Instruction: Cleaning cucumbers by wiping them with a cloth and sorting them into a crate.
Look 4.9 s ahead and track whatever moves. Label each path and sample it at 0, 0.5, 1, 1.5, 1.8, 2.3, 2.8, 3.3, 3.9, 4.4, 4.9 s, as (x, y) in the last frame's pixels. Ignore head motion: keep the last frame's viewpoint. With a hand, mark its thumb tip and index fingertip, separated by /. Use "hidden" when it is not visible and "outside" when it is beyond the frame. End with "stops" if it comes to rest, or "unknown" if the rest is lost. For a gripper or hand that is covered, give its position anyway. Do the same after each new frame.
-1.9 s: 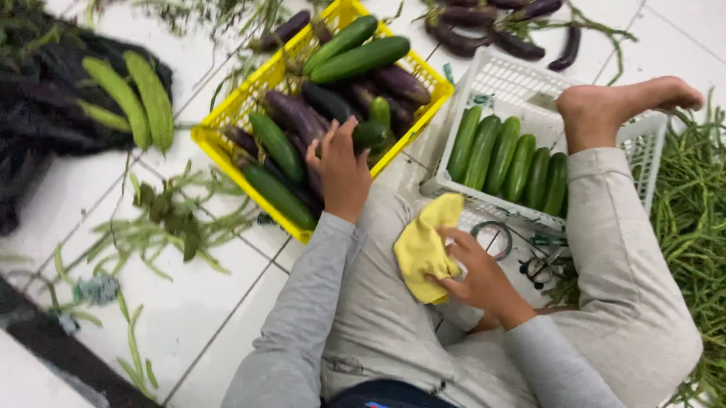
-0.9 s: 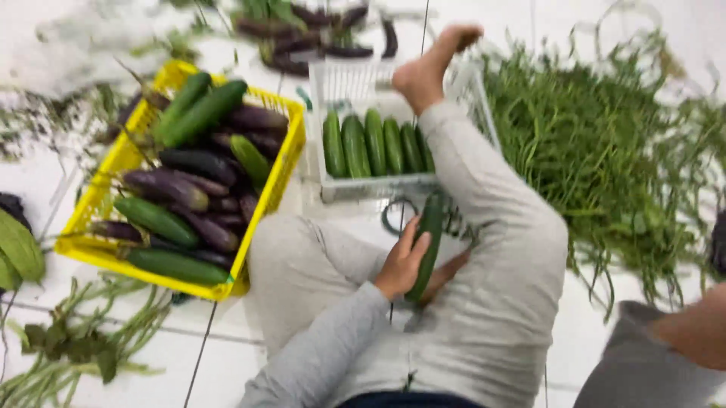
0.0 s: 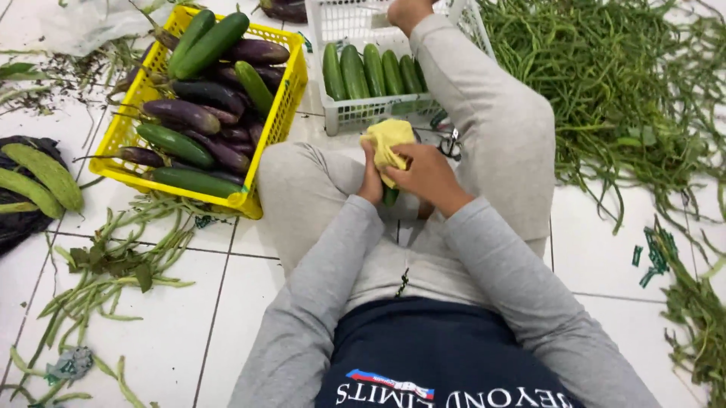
dark green cucumber: (390, 187) (412, 149) (424, 191) (409, 171) (410, 169) (400, 153) (407, 196) (386, 167) (397, 181) (387, 190) (390, 180)
yellow cloth: (389, 145) (437, 130) (446, 140) (438, 138) (431, 136) (453, 145) (431, 158) (404, 151) (418, 139) (395, 144) (395, 173)
left hand: (360, 136)/(387, 130) (394, 135)/(403, 123) (423, 169)/(425, 171) (417, 189)/(407, 172) (413, 195)/(404, 175) (399, 156)/(362, 131) (402, 165)/(400, 149) (371, 149)/(376, 129) (381, 156)/(396, 144) (378, 151)/(393, 151) (382, 155)/(396, 151)
right hand: (387, 169)/(392, 146) (437, 137)/(436, 134) (451, 136)/(455, 135) (424, 152)/(457, 123) (418, 161)/(450, 132) (449, 142)/(454, 140) (419, 153)/(422, 148) (389, 163)/(393, 158) (403, 158)/(413, 142) (386, 169)/(409, 125) (391, 185)/(410, 150)

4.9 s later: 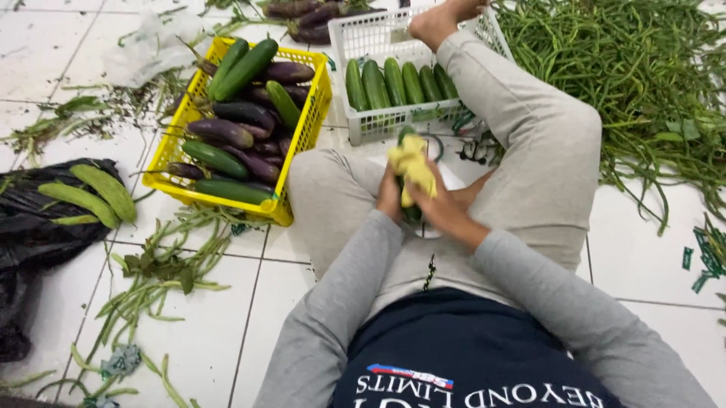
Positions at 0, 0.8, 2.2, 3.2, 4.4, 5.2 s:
dark green cucumber: (408, 179) (423, 189) (414, 179) (429, 149) (376, 44) (370, 20)
yellow cloth: (413, 168) (439, 140) (431, 171) (451, 182) (391, 50) (399, 43)
left hand: (398, 155)/(411, 151) (419, 160)/(423, 155) (407, 163)/(410, 148) (417, 140)/(414, 120) (368, 31)/(361, 35) (344, 29)/(362, 20)
right hand: (411, 178)/(426, 145) (426, 149)/(436, 150) (417, 172)/(422, 172) (439, 212)/(442, 186) (380, 57)/(387, 55) (397, 62)/(400, 57)

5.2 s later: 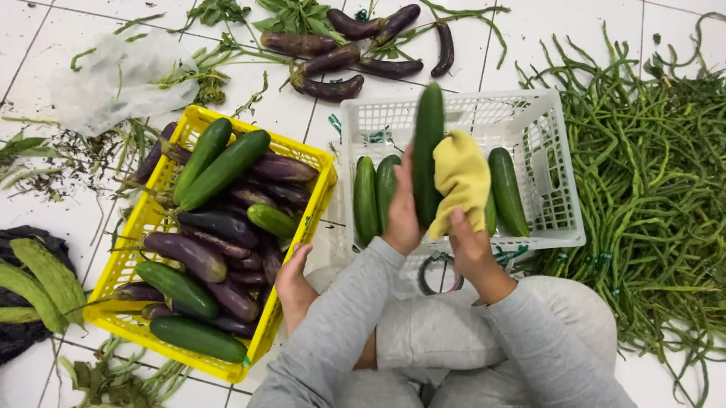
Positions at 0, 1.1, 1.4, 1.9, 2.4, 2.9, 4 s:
dark green cucumber: (428, 155) (495, 211) (430, 147) (485, 220) (456, 182) (435, 162) (472, 211)
yellow cloth: (461, 179) (537, 140) (445, 183) (516, 164) (468, 175) (444, 191) (494, 178)
left hand: (390, 170)/(417, 142) (469, 207)/(485, 184) (392, 163)/(420, 139) (467, 199)/(481, 176) (421, 184)/(457, 175) (406, 184)/(424, 156) (435, 211)/(460, 181)
right hand: (453, 212)/(457, 194) (535, 169)/(539, 147) (441, 223)/(450, 162) (504, 185)/(550, 124) (452, 216)/(463, 152) (430, 219)/(459, 163) (461, 192)/(529, 128)

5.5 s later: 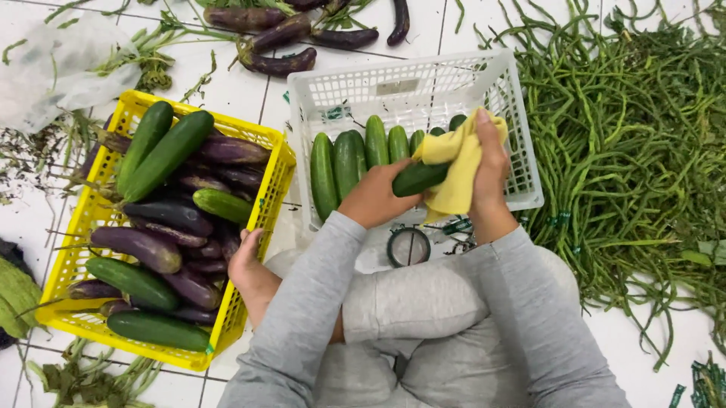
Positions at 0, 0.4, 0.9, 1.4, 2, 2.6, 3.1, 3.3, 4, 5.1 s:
dark green cucumber: (422, 177) (423, 187) (425, 183) (426, 188) (427, 229) (388, 137) (411, 205) (409, 193) (424, 198) (371, 155)
yellow cloth: (458, 163) (464, 171) (458, 166) (453, 166) (470, 203) (399, 174) (454, 182) (439, 184) (443, 184) (393, 200)
left hand: (420, 199)/(420, 170) (426, 209)/(427, 188) (429, 210)/(426, 196) (424, 213)/(431, 201) (442, 246)/(451, 227) (383, 157)/(379, 124) (424, 182)/(429, 149) (409, 176)/(411, 145) (417, 185)/(415, 162) (365, 142)/(363, 137)
right hand: (489, 117)/(474, 132) (498, 130)/(479, 139) (487, 123)/(473, 133) (481, 129)/(470, 133) (485, 140)/(471, 135) (386, 160)/(390, 127) (457, 138)/(448, 145) (438, 153)/(428, 168) (451, 158)/(438, 159) (393, 166)/(382, 175)

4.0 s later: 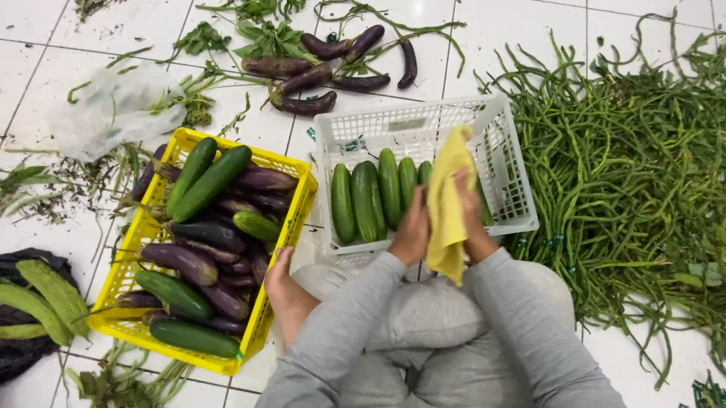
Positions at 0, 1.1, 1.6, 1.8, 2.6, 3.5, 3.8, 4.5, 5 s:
dark green cucumber: (433, 215) (386, 174) (413, 172) (434, 186) (423, 177) (408, 173) (447, 200) (440, 220) (433, 226)
yellow cloth: (450, 204) (404, 215) (427, 213) (444, 203) (431, 210) (418, 216) (481, 188) (471, 208) (456, 212)
left hand: (428, 203)/(426, 182) (382, 162)/(380, 157) (407, 166)/(405, 162) (422, 175)/(423, 169) (419, 171)/(416, 161) (413, 185)/(395, 159) (454, 207)/(441, 184) (460, 239)/(457, 232) (450, 244)/(451, 239)
right hand: (459, 180)/(447, 180) (407, 185)/(395, 193) (418, 171)/(414, 173) (447, 148)/(453, 136) (432, 165)/(426, 174) (423, 179)/(413, 189) (485, 138)/(474, 146) (484, 153)/(485, 167) (458, 160)/(461, 167)

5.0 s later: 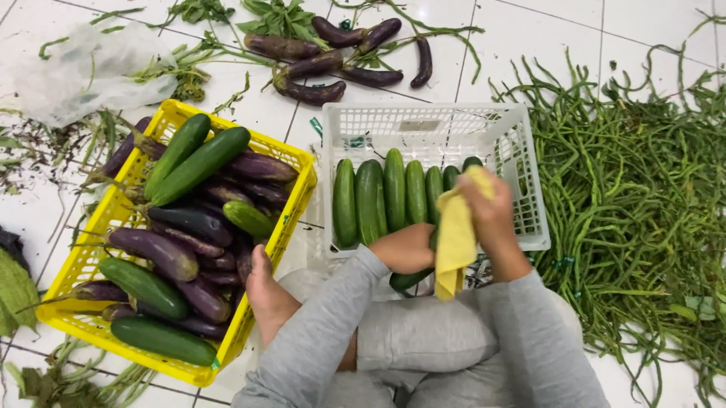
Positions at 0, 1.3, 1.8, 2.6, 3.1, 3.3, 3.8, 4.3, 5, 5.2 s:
dark green cucumber: (431, 244) (395, 169) (420, 176) (426, 201) (422, 200) (430, 187) (425, 185) (425, 190) (454, 210) (447, 211)
yellow cloth: (456, 230) (402, 224) (465, 212) (480, 198) (474, 194) (488, 182) (476, 178) (477, 175) (491, 202) (485, 201)
left hand: (449, 263)/(449, 257) (379, 168)/(396, 159) (421, 175)/(381, 136) (432, 224)/(412, 196) (416, 219)/(407, 193) (422, 210)/(410, 186) (420, 204)/(405, 182) (422, 209)/(408, 186) (433, 229)/(427, 203) (437, 231)/(429, 208)
right hand: (461, 176)/(463, 184) (410, 204)/(406, 173) (485, 178)/(479, 176) (519, 162)/(510, 160) (494, 162)/(488, 160) (525, 158)/(506, 149) (519, 153)/(499, 148) (523, 158)/(498, 148) (541, 191)/(520, 181) (519, 183)/(501, 171)

